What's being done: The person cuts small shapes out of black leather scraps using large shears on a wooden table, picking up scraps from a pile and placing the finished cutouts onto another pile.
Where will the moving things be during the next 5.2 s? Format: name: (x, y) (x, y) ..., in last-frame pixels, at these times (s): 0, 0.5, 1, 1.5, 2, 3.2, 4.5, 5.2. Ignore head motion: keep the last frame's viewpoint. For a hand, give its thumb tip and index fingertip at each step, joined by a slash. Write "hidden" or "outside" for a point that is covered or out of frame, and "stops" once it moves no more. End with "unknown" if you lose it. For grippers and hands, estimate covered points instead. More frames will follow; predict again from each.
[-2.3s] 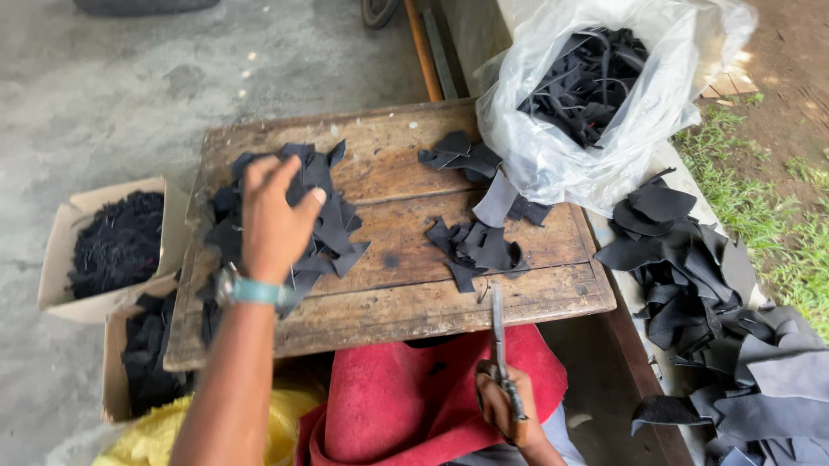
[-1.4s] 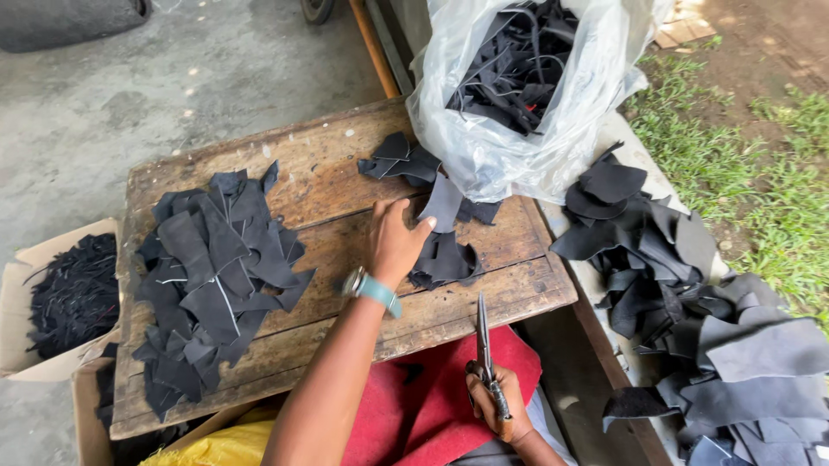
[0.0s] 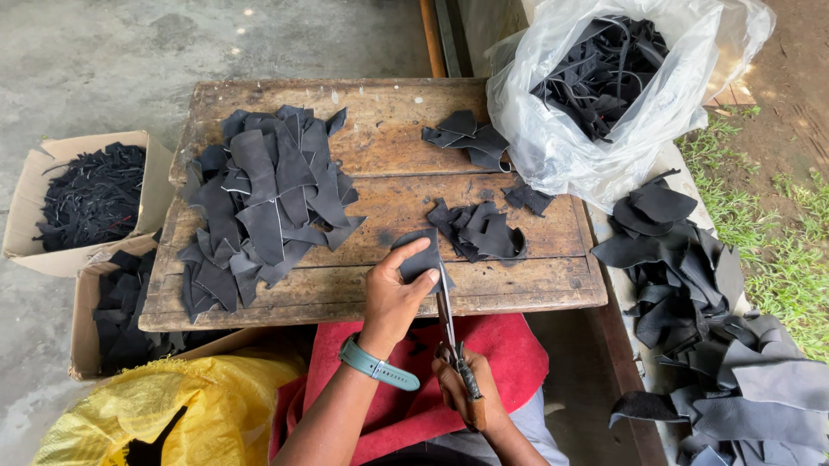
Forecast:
large metal shears: (452, 343) (462, 346) (469, 343) (460, 354) (518, 350) (508, 350) (514, 312) (501, 316)
grey-black rectangular leather piece: (418, 255) (427, 264) (442, 293) (371, 240) (273, 149) stops
oblong black leather scrap: hidden hidden hidden hidden hidden (463, 188) (473, 304) (459, 300)
left hand: (437, 272)/(432, 244) (441, 287)/(437, 251) (456, 314)/(454, 276) (366, 231)/(364, 209) (463, 323)/(464, 293) (459, 193)/(452, 171) (463, 316)/(453, 298) (461, 316)/(470, 288)
right hand: (438, 364)/(439, 370) (449, 364)/(447, 358) (454, 358)/(453, 364) (447, 374)/(451, 390) (501, 359)/(504, 381) (489, 358)/(490, 376) (471, 329)/(473, 343) (465, 340)/(468, 350)

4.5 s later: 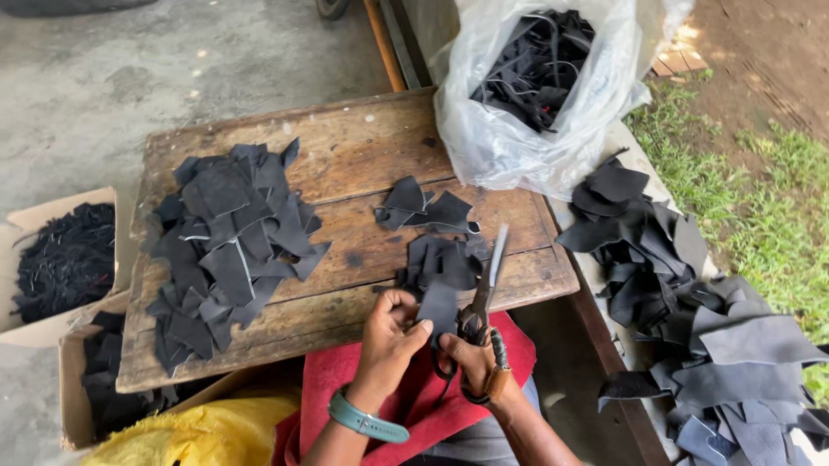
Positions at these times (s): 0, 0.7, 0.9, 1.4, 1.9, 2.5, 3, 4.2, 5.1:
large metal shears: (481, 311) (466, 317) (468, 320) (474, 327) (500, 299) (493, 316) (484, 316) (442, 364) (453, 339)
oblong black leather scrap: (438, 308) (422, 306) (421, 308) (419, 320) (434, 342) (405, 301) (406, 303) (380, 257) (418, 295)
left hand: (427, 322)/(415, 305) (423, 324)/(427, 294) (417, 315)/(426, 292) (407, 326)/(408, 278) (397, 351)/(391, 309) (420, 348)/(419, 297) (418, 326)/(420, 316) (405, 301)/(391, 246) (435, 333)/(431, 284)
right hand: (440, 334)/(444, 347) (434, 345)/(439, 355) (438, 348)/(441, 355) (446, 356)/(444, 349) (475, 326)/(466, 331) (458, 334)/(459, 349) (441, 351)/(446, 337) (426, 382)/(429, 385) (431, 355)/(431, 356)

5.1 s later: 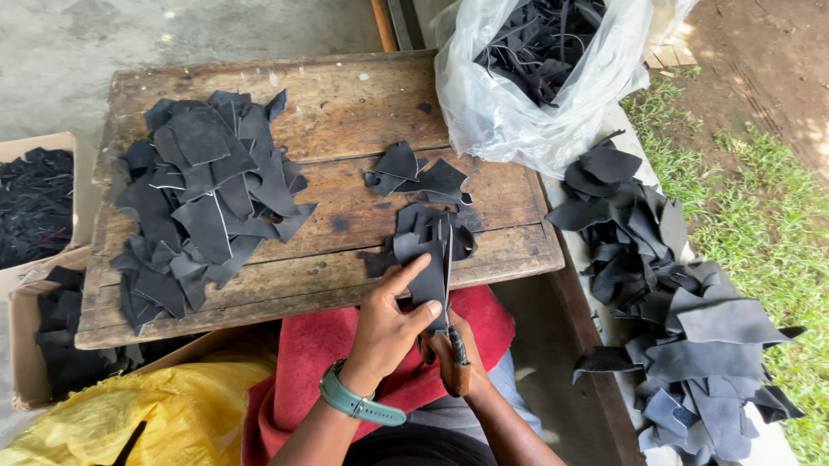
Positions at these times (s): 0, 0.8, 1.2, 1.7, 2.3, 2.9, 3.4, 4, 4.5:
large metal shears: (449, 313) (469, 330) (480, 336) (478, 338) (470, 332) (461, 341) (451, 342) (448, 341) (428, 342)
oblong black leather scrap: (422, 265) (177, 115) (204, 138) stops
triangular white-edged black leather scrap: (398, 160) (398, 160) (398, 160) (398, 160) (397, 172) (388, 204) (398, 184) (387, 263) (377, 243)
notched black leather scrap: hidden hidden hidden hidden hidden hidden hidden (370, 206) (360, 219)
left hand: (438, 304)/(436, 256) (224, 144)/(204, 112) (402, 286)/(392, 261) (449, 229)/(422, 201) (391, 181)/(379, 154) (381, 206)/(358, 205) (386, 182)/(383, 169) (377, 271)/(391, 222) (363, 240)/(356, 214)
right hand: (427, 329)/(426, 330) (454, 340)/(458, 358) (465, 344)/(464, 360) (463, 346)/(461, 356) (451, 351)/(453, 356) (444, 351)/(445, 358) (433, 354)/(436, 360) (434, 355)/(435, 364) (422, 356)/(412, 375)

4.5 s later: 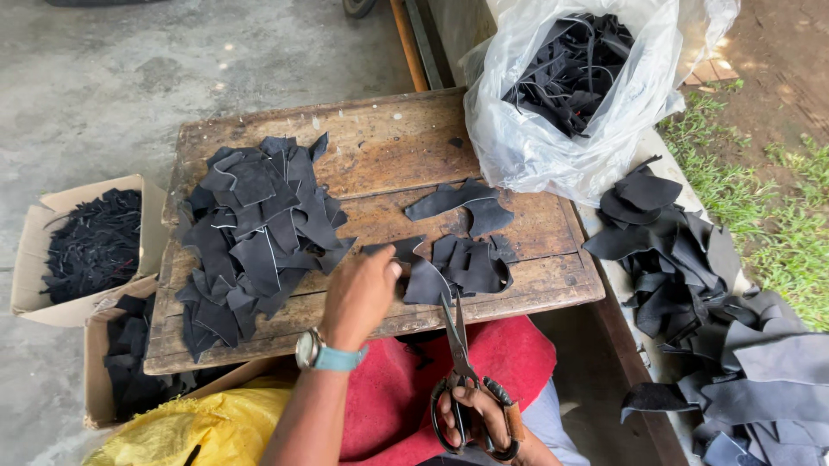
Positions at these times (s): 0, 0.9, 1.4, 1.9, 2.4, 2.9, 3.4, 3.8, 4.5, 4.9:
large metal shears: (464, 373) (468, 355) (466, 368) (458, 355) (455, 352) (445, 346) (442, 336) (449, 351) (485, 361) (484, 373)
triangular white-edged black leather scrap: (425, 283) (425, 283) (425, 283) (425, 283) (425, 283) (425, 283) (425, 283) (425, 283) (429, 257) (466, 261)
notched black leather scrap: (394, 250) (421, 242) (432, 299) (425, 272) (424, 285) (418, 293) (414, 289) (235, 160) (257, 179) (257, 179)
left hand: (397, 270)/(389, 244) (412, 266)/(414, 241) (435, 313)/(439, 290) (432, 303)/(431, 270) (429, 315)/(423, 278) (420, 302)/(416, 271) (417, 317)/(413, 287) (275, 189)/(249, 152) (419, 273)/(410, 251) (428, 271)/(420, 249)
right hand: (459, 387)/(448, 407) (458, 374)/(457, 392) (452, 385)/(447, 390) (445, 371)/(445, 365) (440, 370)/(446, 377) (433, 365)/(437, 377) (426, 352)/(429, 365) (438, 378)/(444, 390) (473, 380)/(481, 402) (479, 391)/(473, 400)

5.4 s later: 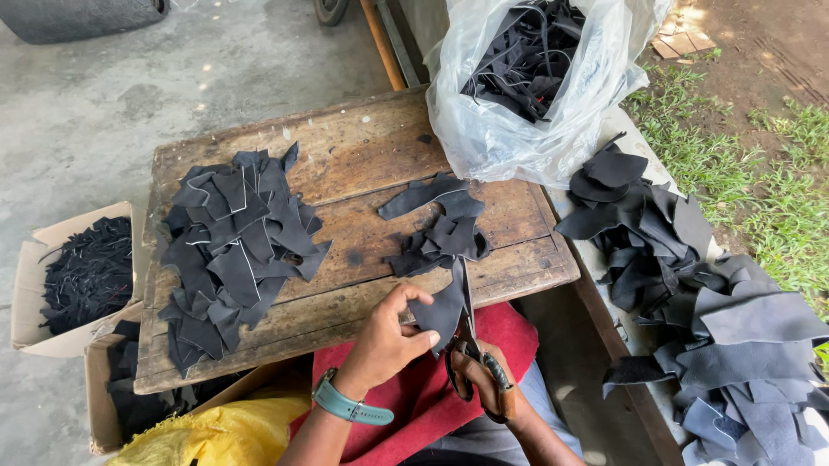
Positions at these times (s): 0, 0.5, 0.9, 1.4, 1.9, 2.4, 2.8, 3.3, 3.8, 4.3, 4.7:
large metal shears: (471, 343) (467, 344) (451, 356) (453, 354) (456, 352) (458, 362) (463, 369) (462, 389) (477, 370) (471, 366) (474, 372)
triangular white-edged black leather scrap: (440, 308) (432, 317) (414, 278) (422, 304) (429, 324) (405, 318) (402, 342) (250, 197) (245, 202) stops
long tapered black leather strip: (416, 197) (416, 197) (416, 197) (416, 197) (416, 197) (416, 197) (416, 197) (416, 197) (432, 191) (404, 282) (414, 320)
left hand: (432, 335)/(427, 308) (432, 325)/(439, 290) (421, 293)/(411, 248) (428, 322)/(423, 276) (436, 345)/(433, 296) (415, 323)/(422, 297) (400, 348)/(423, 334) (255, 208)/(253, 179) (420, 196)/(405, 186) (385, 298)/(386, 276) (408, 337)/(404, 331)
right hand: (458, 356)/(459, 371) (454, 360)/(453, 369) (441, 377)/(438, 365) (440, 372)/(441, 377) (441, 367)/(446, 381) (450, 379)/(451, 388) (453, 390)/(458, 400) (450, 409)/(462, 417) (466, 387)/(468, 396) (464, 385)/(460, 390) (461, 388)/(468, 401)

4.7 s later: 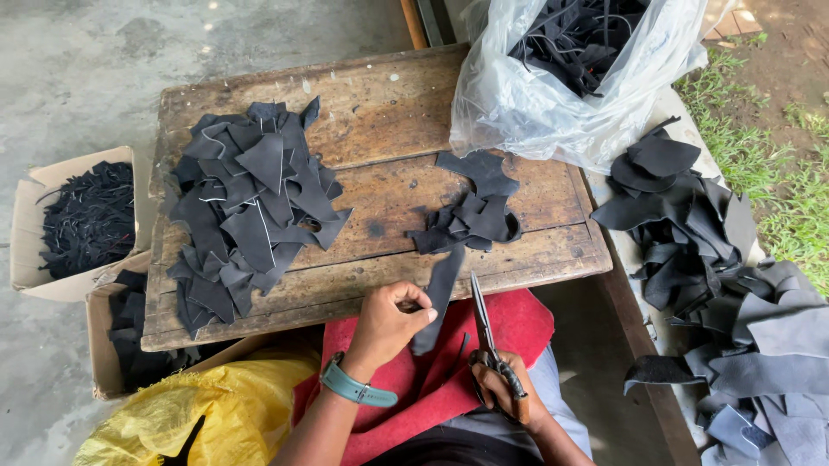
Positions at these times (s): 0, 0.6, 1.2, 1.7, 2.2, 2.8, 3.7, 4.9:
large metal shears: (491, 352) (476, 311) (483, 312) (510, 338) (512, 336) (508, 332) (501, 331) (465, 351)
long tapered black leather strip: (438, 295) (420, 280) (371, 237) (249, 143) (249, 143) (249, 143) hidden hidden
curved black leather scrap: (484, 173) (484, 173) (484, 173) (484, 173) (504, 165) (418, 162) (254, 157) (254, 157)
jagged black leather scrap: hidden hidden hidden hidden hidden (491, 151) (491, 151) (409, 258)
left hand: (431, 313)/(427, 305) (411, 275)/(411, 241) (362, 226)/(348, 184) (353, 148)/(345, 127) (500, 175)/(503, 170) (223, 135)/(171, 107) (407, 194)/(373, 142) (399, 278)/(393, 275)
right hand: (477, 366)/(482, 379) (435, 334)/(440, 343) (442, 339)/(444, 338) (484, 354)/(487, 355) (491, 354)/(490, 349) (486, 354)/(487, 352) (479, 356)/(480, 348) (456, 366)/(460, 370)

